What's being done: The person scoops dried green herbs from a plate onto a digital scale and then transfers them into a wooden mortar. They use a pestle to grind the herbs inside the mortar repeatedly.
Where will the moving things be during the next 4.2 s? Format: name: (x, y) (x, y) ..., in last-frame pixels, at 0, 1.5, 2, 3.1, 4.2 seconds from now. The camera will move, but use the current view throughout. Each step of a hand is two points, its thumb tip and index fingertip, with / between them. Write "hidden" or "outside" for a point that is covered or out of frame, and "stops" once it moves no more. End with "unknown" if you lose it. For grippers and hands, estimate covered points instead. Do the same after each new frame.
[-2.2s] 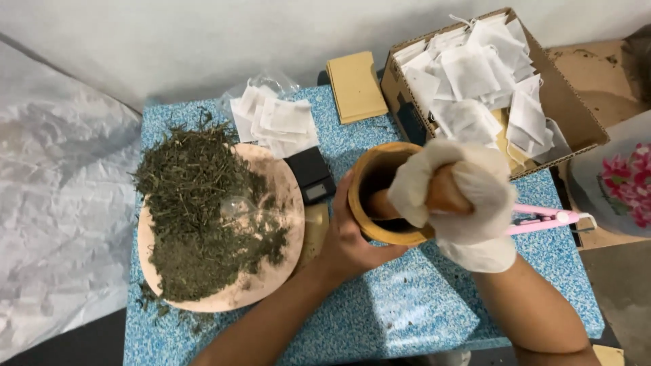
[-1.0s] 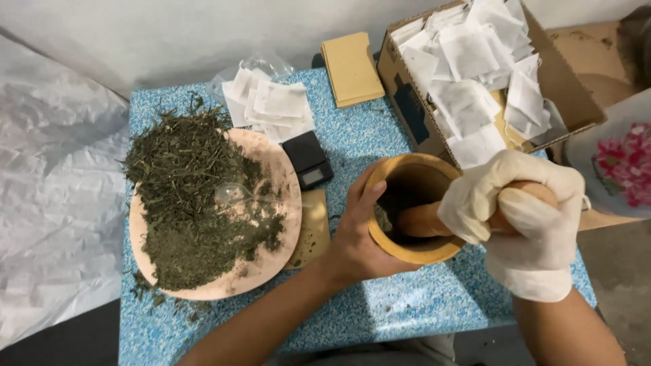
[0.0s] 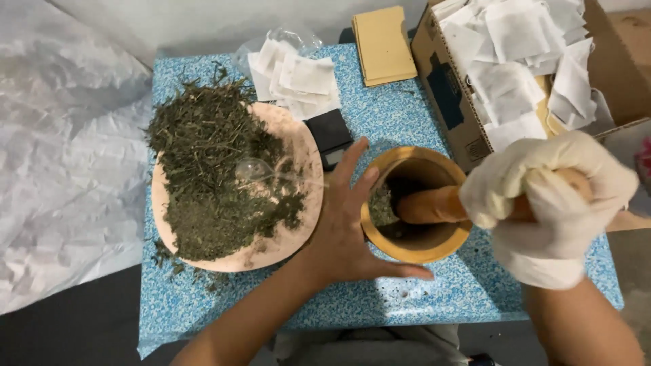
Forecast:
wooden pestle: (483, 201) (463, 205) (448, 206) (476, 195) (478, 214)
left hand: (427, 270)/(381, 172) (429, 270)/(399, 148) (427, 273)/(413, 150) (457, 302)/(431, 212) (439, 250)/(458, 209)
right hand: (525, 169)/(516, 185) (480, 217)/(491, 215) (476, 205)/(461, 220) (514, 175)/(513, 190) (478, 221)/(478, 214)

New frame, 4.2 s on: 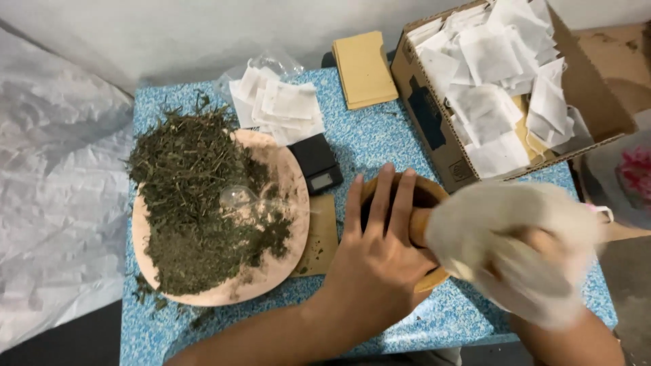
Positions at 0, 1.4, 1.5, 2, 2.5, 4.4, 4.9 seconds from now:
wooden pestle: (473, 236) (483, 236) (460, 227) (466, 206) (460, 245) (478, 227) (479, 237)
left hand: (436, 269)/(454, 227) (432, 266)/(445, 230) (429, 267)/(446, 230) (458, 272)/(412, 174) (450, 250)/(415, 165) (465, 252)/(424, 173) (469, 256)/(426, 171)
right hand: (474, 243)/(473, 236) (475, 242)/(487, 234) (467, 231)/(478, 226) (487, 204)/(471, 213) (484, 258)/(479, 222) (484, 225)/(482, 225) (527, 247)/(516, 204)

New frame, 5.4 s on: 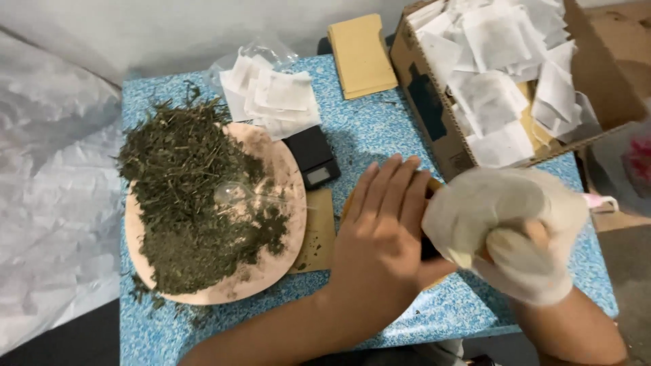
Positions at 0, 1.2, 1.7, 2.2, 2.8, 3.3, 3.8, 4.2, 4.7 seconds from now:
wooden pestle: (476, 230) (513, 259) (515, 263) (505, 261) (510, 286) (495, 299) (475, 290) (477, 283) (484, 265)
wooden mortar: (402, 230) (403, 238) (398, 241) (399, 238) (408, 243) stops
left hand: (469, 262)/(422, 173) (465, 261)/(423, 178) (465, 268)/(421, 183) (456, 259)/(422, 181) (458, 260)/(424, 182) (426, 246)/(426, 193) (446, 272)/(418, 190) (449, 271)/(418, 183) (442, 236)/(395, 187)
right hand: (522, 218)/(510, 200) (556, 235)/(542, 238) (586, 250)/(533, 236) (527, 274)/(552, 288) (535, 262)/(516, 285) (520, 295)/(499, 314) (485, 281)/(483, 294) (441, 277)/(461, 283) (492, 269)/(469, 278)

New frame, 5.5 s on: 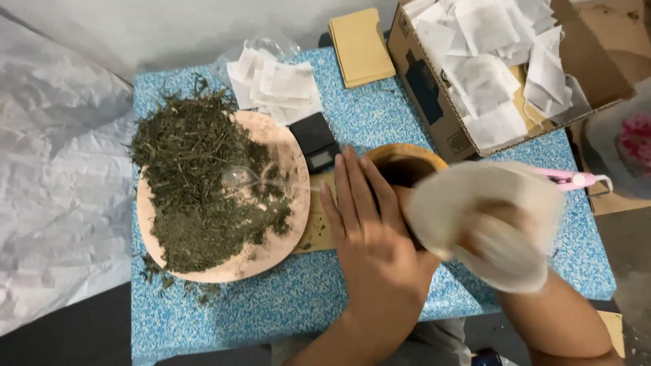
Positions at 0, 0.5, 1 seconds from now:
wooden pestle: (456, 216) (456, 189) (453, 194)
left hand: (449, 237)/(371, 162) (451, 229)/(365, 164) (419, 202)/(382, 146)
right hand: (479, 217)/(445, 219) (494, 180)/(468, 205) (459, 195)/(462, 193)

